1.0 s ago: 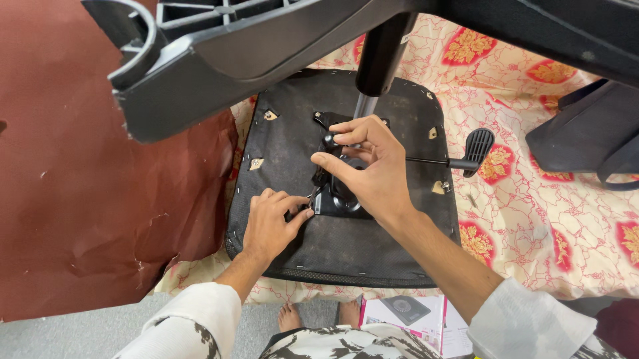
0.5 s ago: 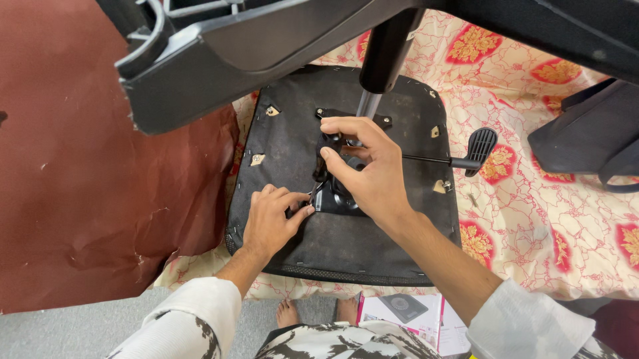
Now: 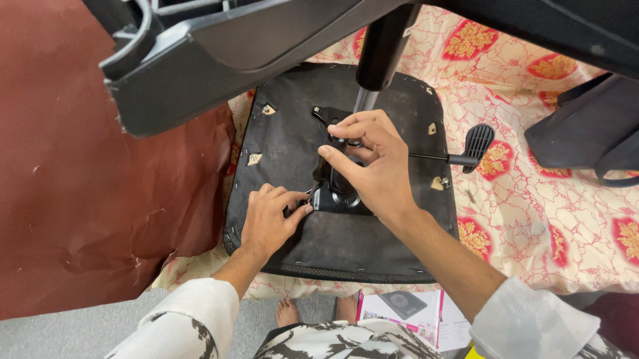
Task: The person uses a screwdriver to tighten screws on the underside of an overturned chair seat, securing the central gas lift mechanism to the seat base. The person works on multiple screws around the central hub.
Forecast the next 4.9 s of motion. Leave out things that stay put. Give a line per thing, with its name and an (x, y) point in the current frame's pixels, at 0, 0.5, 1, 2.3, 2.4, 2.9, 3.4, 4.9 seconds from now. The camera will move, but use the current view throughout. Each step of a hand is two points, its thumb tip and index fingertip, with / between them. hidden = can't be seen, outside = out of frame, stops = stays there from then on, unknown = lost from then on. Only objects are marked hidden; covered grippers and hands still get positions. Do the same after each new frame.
black-handled screwdriver: (324, 162) (323, 161) (323, 161) (322, 158) (321, 158) (316, 158) (309, 163) (325, 154)
right hand: (325, 150)/(329, 132) (324, 152)/(332, 135) (328, 151)/(336, 136) (320, 146)/(330, 129) (323, 145)/(331, 129) (313, 151)/(323, 135) (306, 151)/(323, 138) (327, 141)/(350, 126)

